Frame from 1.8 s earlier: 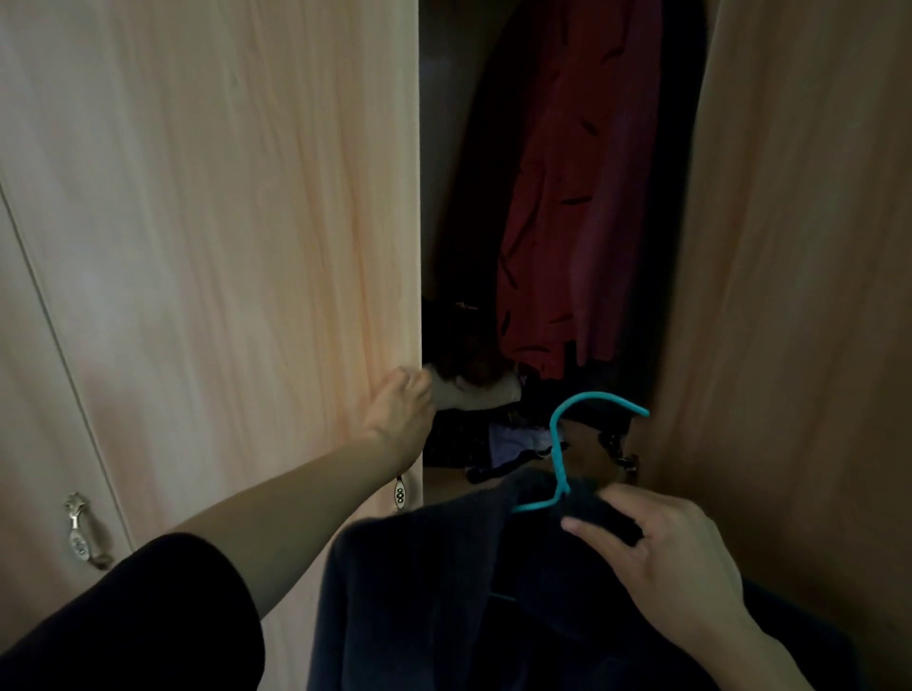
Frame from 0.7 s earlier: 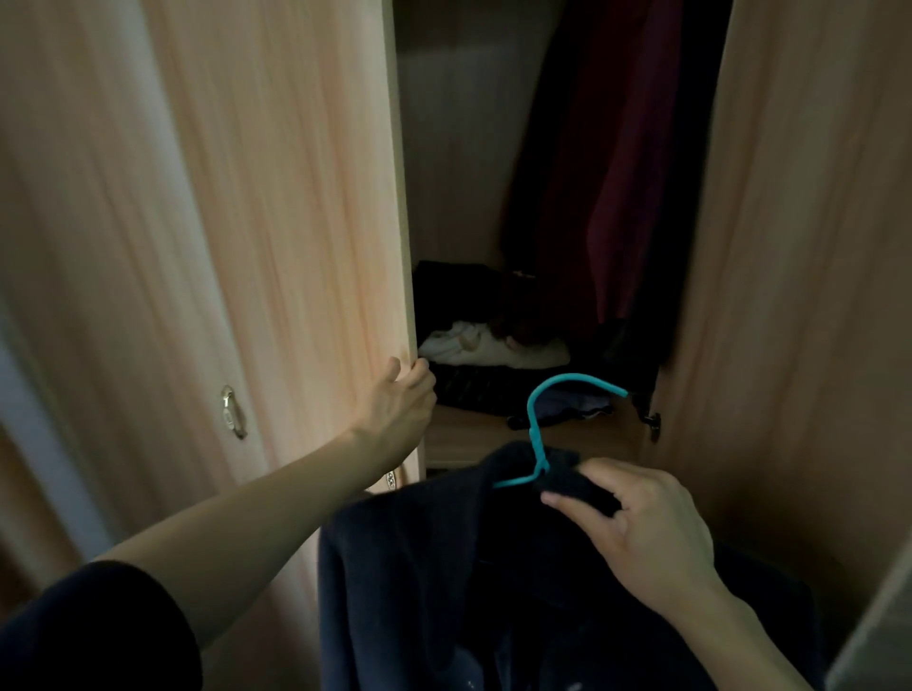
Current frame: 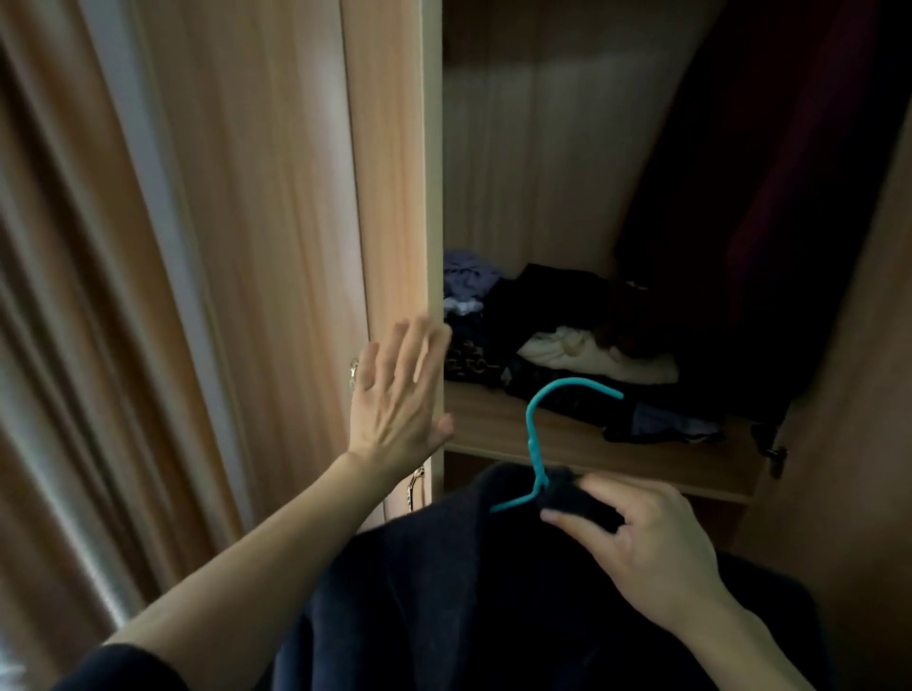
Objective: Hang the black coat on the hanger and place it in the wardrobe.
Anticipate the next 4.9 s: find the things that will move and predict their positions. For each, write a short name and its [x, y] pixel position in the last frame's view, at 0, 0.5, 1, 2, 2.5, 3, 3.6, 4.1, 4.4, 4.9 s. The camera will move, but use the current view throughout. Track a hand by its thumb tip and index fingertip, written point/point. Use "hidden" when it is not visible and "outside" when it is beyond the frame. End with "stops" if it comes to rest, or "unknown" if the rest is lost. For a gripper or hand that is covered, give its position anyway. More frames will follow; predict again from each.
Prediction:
black coat: [520, 598] [455, 604] [348, 597] [281, 557] [334, 497] [407, 356] [523, 240] [540, 188] [514, 157] [521, 112]
teal hanger: [539, 473] [491, 468] [390, 450] [330, 394] [388, 304] [478, 99] outside outside outside outside
wooden wardrobe door: [395, 242] [371, 244] [308, 245] outside stops
left hand: [447, 417]/[432, 329] [375, 419]/[366, 324] [245, 417]/[234, 328] [229, 454]/[259, 435] [288, 406]/[282, 408] [369, 183]/[340, 193] [496, 50]/[481, 52] [507, 79]/[509, 64] [486, 49]/[495, 24] [493, 2]/outside
right hand: [548, 513]/[556, 495] [491, 507]/[508, 498] [390, 490]/[406, 473] [329, 430]/[360, 421] [398, 339]/[418, 327] [496, 153]/[498, 142] [608, 56]/[618, 36] [612, 46]/[612, 32] [588, 17]/[587, 5] outside

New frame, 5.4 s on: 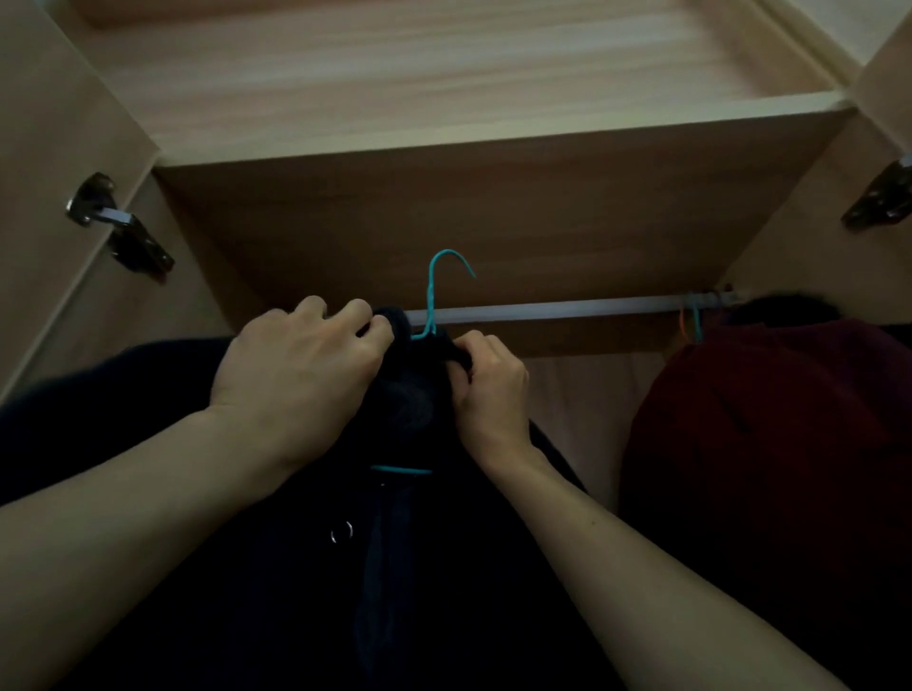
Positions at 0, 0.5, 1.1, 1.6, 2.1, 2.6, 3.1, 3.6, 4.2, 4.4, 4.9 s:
black coat: [378, 541] [384, 499] [396, 456] [404, 480] [415, 496] [398, 540] [387, 562] [395, 585] [436, 594] [468, 587] [488, 541]
teal hanger: [430, 321] [433, 331] [427, 329] [441, 349] [443, 347] [438, 345] [442, 345] [424, 340] [410, 344] [420, 339] [447, 334]
left hand: [372, 347]/[401, 297] [395, 343]/[403, 324] [399, 345]/[404, 334] [418, 376]/[423, 360] [417, 383]/[417, 342] [373, 401]/[359, 364] [340, 394]/[327, 360] [395, 386]/[386, 354] [473, 363]/[470, 343] [491, 355]/[492, 335] [477, 380]/[495, 352]
right hand: [449, 358]/[449, 358] [453, 357]/[457, 354] [440, 357]/[438, 353] [458, 381]/[457, 376] [456, 369]/[452, 361] [407, 387]/[425, 350] [429, 401]/[438, 366] [425, 376]/[452, 365] [480, 360]/[459, 382] [495, 348]/[473, 372] [485, 377]/[488, 346]

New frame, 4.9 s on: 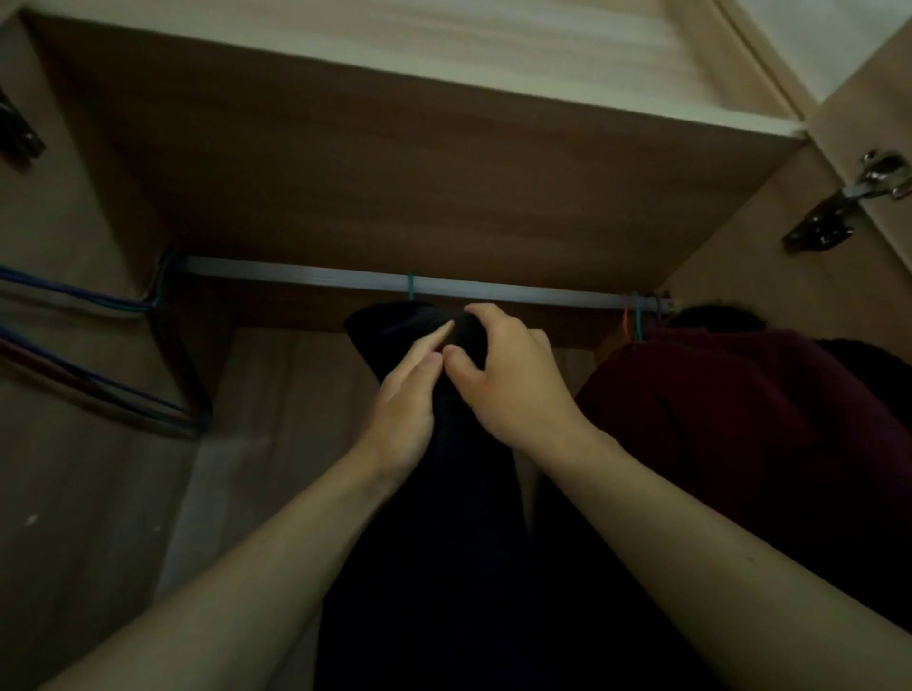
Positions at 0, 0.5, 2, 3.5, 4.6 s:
black coat: [435, 527] [476, 536] [650, 530] outside outside
teal hanger: [412, 288] [412, 289] [573, 297] [576, 287] [576, 287]
left hand: [434, 349]/[455, 321] [471, 321]/[443, 309] [704, 358]/[665, 322] [625, 595]/[579, 527] unknown
right hand: [446, 345]/[450, 312] [468, 363]/[465, 323] [695, 368]/[701, 318] outside/[894, 529] unknown

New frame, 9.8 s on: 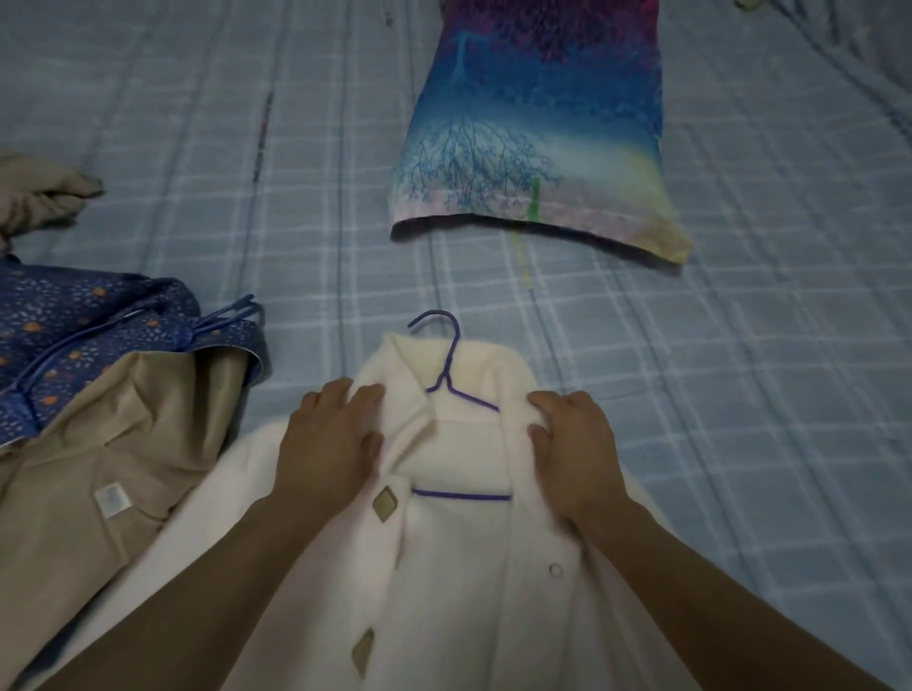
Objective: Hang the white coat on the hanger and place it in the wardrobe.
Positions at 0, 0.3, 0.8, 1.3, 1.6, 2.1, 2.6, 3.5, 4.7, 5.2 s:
white coat: [449, 549] [427, 545] [427, 544] [425, 539] [428, 543] [402, 571] hidden hidden hidden hidden
purple hanger: [447, 370] [447, 372] [446, 369] [447, 375] [447, 376] [450, 295] hidden hidden hidden hidden
left hand: [372, 436]/[373, 388] [374, 435]/[374, 386] [374, 437]/[373, 386] [373, 431]/[378, 393] [361, 431]/[383, 403] [264, 404]/[288, 347] unknown
right hand: [536, 423]/[530, 393] [465, 410]/[461, 381] [485, 403]/[455, 379] [485, 410]/[484, 364] [493, 415]/[477, 380] [524, 386]/[514, 373] unknown

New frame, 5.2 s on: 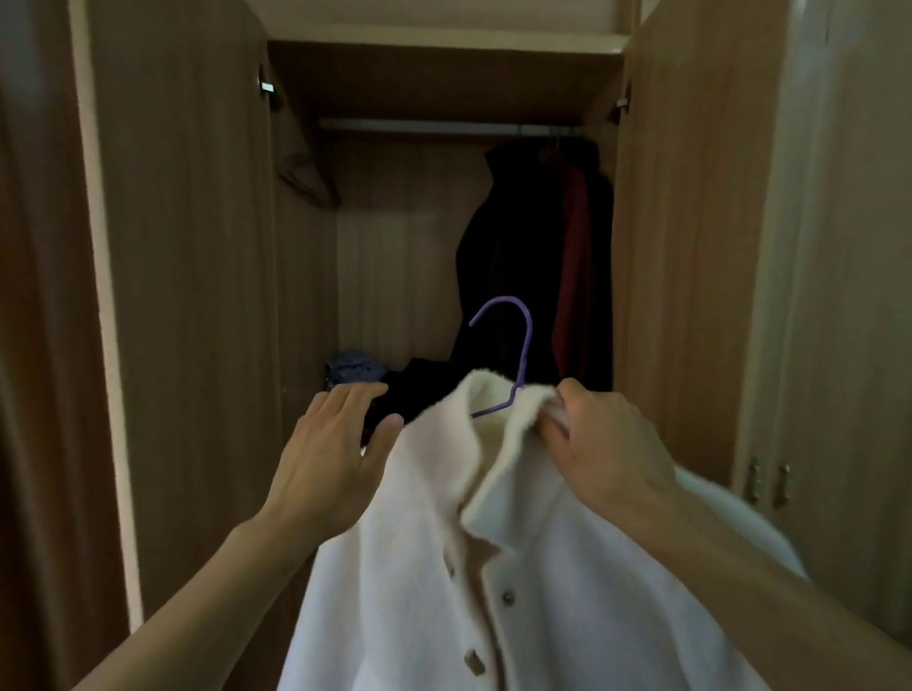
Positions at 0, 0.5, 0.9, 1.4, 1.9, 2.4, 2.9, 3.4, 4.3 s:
white coat: [513, 570] [443, 405] [469, 341] [464, 289] [456, 254] [447, 238] [456, 229] [462, 221] [470, 233]
purple hanger: [519, 379] [436, 286] [454, 234] [447, 197] [433, 162] [431, 155] [440, 147] [449, 136] [451, 149]
left hand: [395, 417]/[386, 387] [379, 308]/[374, 294] [406, 268]/[398, 258] [406, 227]/[402, 219] [403, 198]/[411, 193] [409, 187]/[411, 176] [427, 189]/[420, 167] [432, 182]/[427, 163] [441, 195]/[441, 174]
right hand: [533, 401]/[557, 410] [451, 314]/[458, 321] [469, 255]/[474, 259] [459, 214]/[461, 219] [441, 177]/[443, 178] [442, 166]/[444, 166] [451, 160]/[449, 157] [459, 150]/[457, 148] [458, 162]/[461, 155]

